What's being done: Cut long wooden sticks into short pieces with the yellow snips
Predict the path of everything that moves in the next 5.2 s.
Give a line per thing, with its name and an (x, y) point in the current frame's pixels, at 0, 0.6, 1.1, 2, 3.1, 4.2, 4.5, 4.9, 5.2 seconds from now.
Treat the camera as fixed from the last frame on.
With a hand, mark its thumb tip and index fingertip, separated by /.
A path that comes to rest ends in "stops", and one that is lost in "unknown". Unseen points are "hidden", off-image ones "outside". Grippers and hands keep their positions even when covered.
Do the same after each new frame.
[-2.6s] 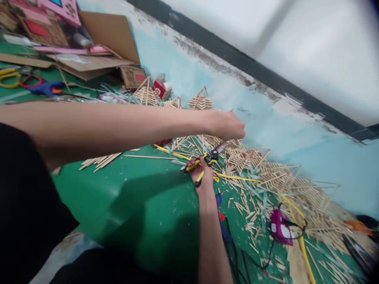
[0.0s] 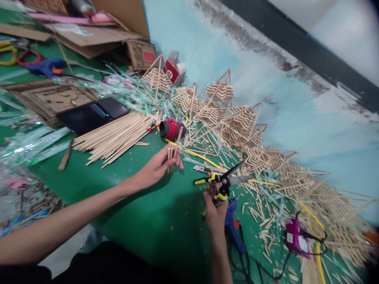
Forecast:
yellow and black snips: (223, 184) (208, 174) (205, 178) (199, 187) (205, 178) (198, 169) (197, 169) (198, 171) (200, 166)
bunch of short wooden sticks: (171, 155) (178, 153) (185, 158) (175, 158) (182, 164) (182, 167) (181, 167) (181, 169) (181, 163)
long wooden stick: (177, 144) (181, 146) (188, 152) (178, 150) (191, 159) (193, 159) (192, 159) (192, 160) (191, 157)
left hand: (180, 158)/(180, 156) (187, 153)/(186, 156) (191, 159)/(192, 162) (178, 161)/(182, 163) (175, 169)/(187, 164) (174, 174)/(189, 161) (174, 174)/(188, 167) (173, 173)/(185, 174) (171, 170)/(185, 165)
right hand: (205, 189)/(208, 186) (193, 177)/(192, 176) unknown

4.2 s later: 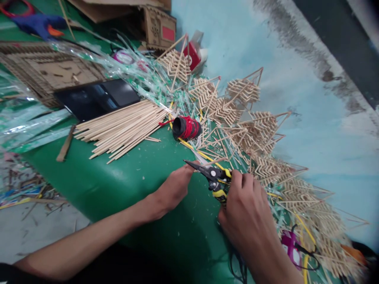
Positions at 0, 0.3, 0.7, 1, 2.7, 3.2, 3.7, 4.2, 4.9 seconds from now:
yellow and black snips: (214, 178) (213, 177) (213, 179) (215, 174) (238, 175) (230, 161) (235, 167) (232, 182) (223, 186)
bunch of short wooden sticks: (193, 170) (192, 171) (192, 172) (195, 168) hidden hidden hidden (204, 110) (142, 137)
left hand: (183, 176)/(203, 165) (183, 177)/(200, 172) (183, 176)/(197, 179) (183, 174)/(199, 170) (266, 160)/(264, 166) unknown
right hand: (232, 200)/(228, 182) (229, 200)/(225, 181) (227, 200)/(225, 182) (220, 196)/(219, 179) (227, 168)/(225, 163) (232, 146)/(223, 141) (237, 153)/(228, 147) (221, 188)/(218, 178) (210, 192)/(207, 183)

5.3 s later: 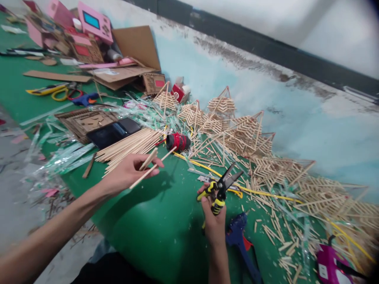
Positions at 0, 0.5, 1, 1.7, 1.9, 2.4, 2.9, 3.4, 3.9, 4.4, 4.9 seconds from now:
yellow and black snips: (218, 192) (225, 197) (225, 199) (227, 201) (227, 204) (214, 186) (216, 192) (216, 198) (226, 206) (226, 221) (221, 223)
bunch of short wooden sticks: (148, 159) (180, 159) (182, 160) (187, 166) (187, 167) (189, 167) (181, 162) (184, 168) (188, 170) (188, 172) (189, 173)
long wooden stick: (153, 167) (186, 163) (188, 155) (191, 159) (191, 160) (193, 158) (185, 152) (189, 160) (193, 163) (195, 165) (196, 167)
left hand: (162, 170)/(162, 170) (195, 165)/(190, 172) (194, 162)/(193, 169) (196, 169)/(194, 171) (196, 169)/(195, 174) (198, 169)/(193, 174) (190, 161)/(189, 169) (191, 167)/(194, 170) (190, 171)/(194, 176) (190, 173)/(195, 177) (189, 175)/(196, 177)
right hand: (204, 195)/(203, 190) (208, 198)/(210, 188) (208, 199)/(207, 190) (208, 201)/(207, 192) (209, 203)/(208, 198) (195, 190)/(193, 195) (198, 198)/(194, 205) (203, 206)/(199, 198) (208, 217)/(215, 199) (200, 216)/(212, 200) (198, 216)/(202, 198)

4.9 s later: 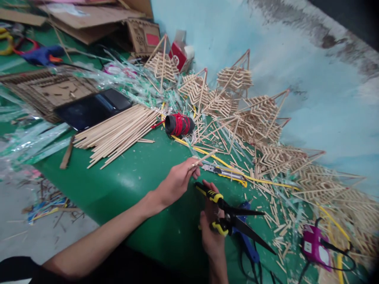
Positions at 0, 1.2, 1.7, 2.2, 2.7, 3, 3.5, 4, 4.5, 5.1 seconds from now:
yellow and black snips: (226, 215) (212, 174) (211, 174) (210, 173) (213, 168) (225, 171) (214, 167) (214, 166) (213, 163) (214, 166)
bunch of short wooden sticks: (194, 165) (191, 169) (194, 171) (195, 169) (195, 168) (178, 156) (181, 154) (208, 155) (207, 152) (182, 187)
long wooden stick: (204, 159) (202, 160) (204, 162) (204, 163) (206, 159) (196, 149) stops
left hand: (194, 167)/(202, 169) (192, 171)/(203, 169) (190, 175)/(205, 165) (189, 176)/(205, 167) (190, 174)/(207, 163) (178, 160)/(184, 158) (200, 168)/(195, 162) (226, 186)/(216, 170) (225, 179)/(214, 163) (183, 187)/(182, 194)
right hand: (201, 207)/(205, 189) (229, 201)/(224, 158) (227, 207)/(221, 163) (232, 197)/(219, 164) (234, 187)/(225, 167) (228, 189)/(226, 166) (202, 180)/(199, 171) (203, 187)/(199, 163) (197, 185)/(198, 176) (201, 180)/(198, 177)

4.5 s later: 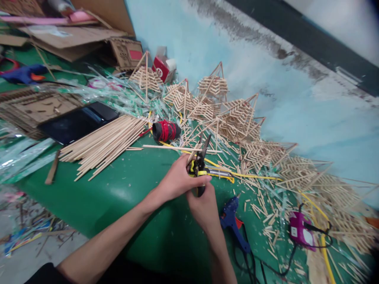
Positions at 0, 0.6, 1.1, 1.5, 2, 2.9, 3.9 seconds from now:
yellow and black snips: (199, 163) (201, 167) (197, 166) (199, 166) (222, 159) (229, 174) (208, 179)
bunch of short wooden sticks: (193, 154) (170, 188) (193, 152) (199, 153) (212, 137) (247, 96) (119, 149)
left hand: (210, 176)/(201, 164) (170, 188)/(171, 195) (173, 155)/(181, 156) (181, 155)/(188, 156) (243, 141)/(248, 143) (233, 107)/(227, 102) (135, 159)/(137, 153)
right hand: (186, 185)/(186, 177) (189, 180)/(188, 178) (184, 184)/(185, 179) (184, 185)/(187, 178) (210, 151)/(206, 147) (215, 174)/(213, 167) (191, 192)/(191, 181)

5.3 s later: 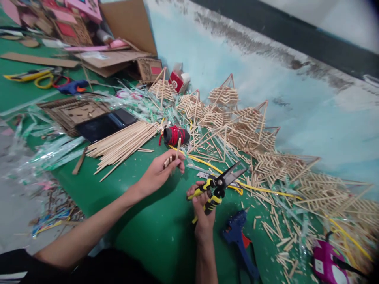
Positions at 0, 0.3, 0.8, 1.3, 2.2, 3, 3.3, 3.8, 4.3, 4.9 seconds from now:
yellow and black snips: (216, 189) (213, 192) (211, 206) (209, 221) (202, 194) (198, 192) (201, 192) (199, 183) (204, 179) (206, 185)
bunch of short wooden sticks: (169, 161) (170, 163) (171, 166) (174, 166) (187, 181) (182, 193) (185, 192) (189, 171) (195, 167) (194, 180)
long wooden stick: (178, 151) (176, 152) (177, 157) (181, 156) (196, 177) (194, 183) (197, 180) (176, 172) (181, 164) (207, 172)
left hand: (184, 160)/(183, 160) (183, 161)/(183, 167) (183, 164)/(186, 170) (184, 165)/(187, 170) (183, 185)/(196, 188) (182, 188)/(195, 186) (185, 184)/(197, 187) (168, 175)/(186, 170) (171, 169)/(189, 166) (191, 181)/(203, 178)

